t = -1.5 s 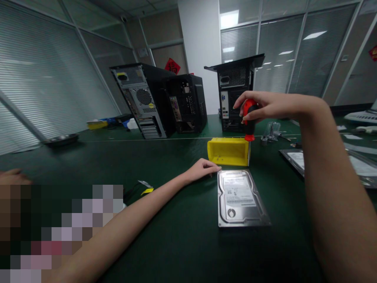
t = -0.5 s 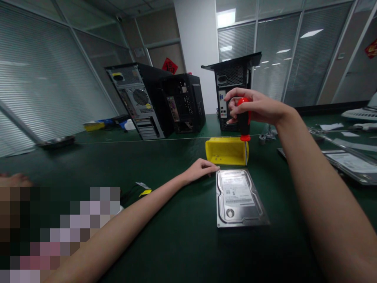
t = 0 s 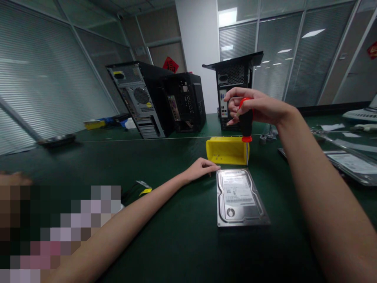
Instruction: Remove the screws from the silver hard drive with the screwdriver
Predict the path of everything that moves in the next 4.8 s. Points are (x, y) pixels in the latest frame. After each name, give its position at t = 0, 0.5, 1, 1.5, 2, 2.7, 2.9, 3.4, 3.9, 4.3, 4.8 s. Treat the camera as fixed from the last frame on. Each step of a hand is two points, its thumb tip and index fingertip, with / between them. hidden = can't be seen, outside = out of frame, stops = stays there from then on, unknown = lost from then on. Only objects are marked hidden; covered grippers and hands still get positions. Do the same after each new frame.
right hand: (238, 113)/(227, 102) (238, 115)/(228, 103) (232, 112)/(227, 107) (247, 114)/(241, 108) (244, 115)/(245, 110) (244, 109)/(245, 109) (240, 111)/(242, 110) (237, 115)/(240, 109) (241, 111)/(242, 108) (240, 115)/(241, 109) (238, 102)/(241, 110)

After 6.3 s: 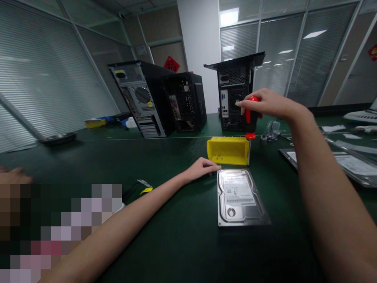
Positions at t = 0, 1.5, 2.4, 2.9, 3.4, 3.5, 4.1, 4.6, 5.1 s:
right hand: (239, 108)/(245, 114) (242, 100)/(248, 115) (242, 105)/(244, 114) (239, 106)/(244, 116) (240, 101)/(241, 114) (238, 102)/(240, 113) (237, 111)/(246, 114) (237, 110)/(242, 113) (242, 101)/(240, 111)

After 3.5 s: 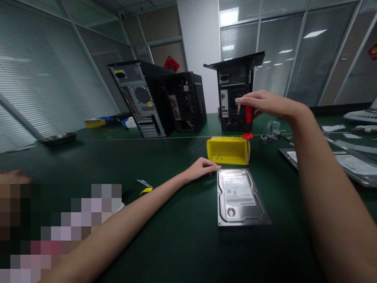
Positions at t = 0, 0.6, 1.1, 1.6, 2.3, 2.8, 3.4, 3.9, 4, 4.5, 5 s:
right hand: (237, 101)/(239, 113) (237, 110)/(246, 114) (236, 110)/(241, 113) (242, 101)/(240, 111) (239, 102)/(239, 111) (237, 101)/(240, 112) (235, 102)/(240, 113) stops

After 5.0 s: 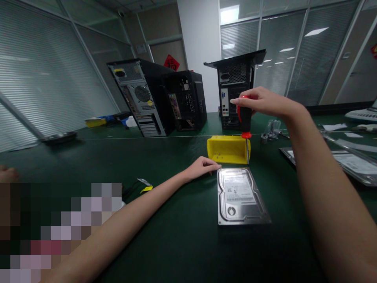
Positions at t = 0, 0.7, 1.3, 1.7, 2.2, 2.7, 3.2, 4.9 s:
red and black screwdriver: (246, 128) (247, 127) (247, 128) (249, 127) (250, 128) (251, 119) (274, 131) (275, 178)
right hand: (233, 103)/(242, 113) (233, 103)/(240, 113) (236, 103)/(240, 112) (236, 109)/(240, 109) (240, 106)/(240, 112) (246, 85)/(251, 98) (257, 107)/(258, 111) unknown

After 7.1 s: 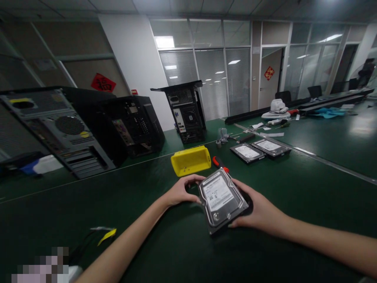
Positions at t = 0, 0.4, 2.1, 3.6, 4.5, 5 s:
silver hard drive: (221, 200) (223, 198) hidden (243, 149) (240, 149) (238, 149)
left hand: (201, 202)/(206, 179) (201, 201)/(207, 178) (215, 196)/(217, 201) (215, 195)/(217, 201) (216, 200)/(217, 202) (216, 202)/(218, 203)
right hand: (234, 228)/(232, 177) (239, 211)/(234, 179) unknown

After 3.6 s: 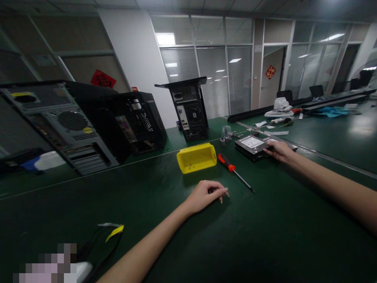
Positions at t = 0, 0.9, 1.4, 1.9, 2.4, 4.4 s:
left hand: (227, 189)/(228, 196) (228, 194)/(228, 197) (228, 196)/(229, 198) (227, 196)/(228, 198) (227, 196)/(228, 198) (224, 223)/(232, 188)

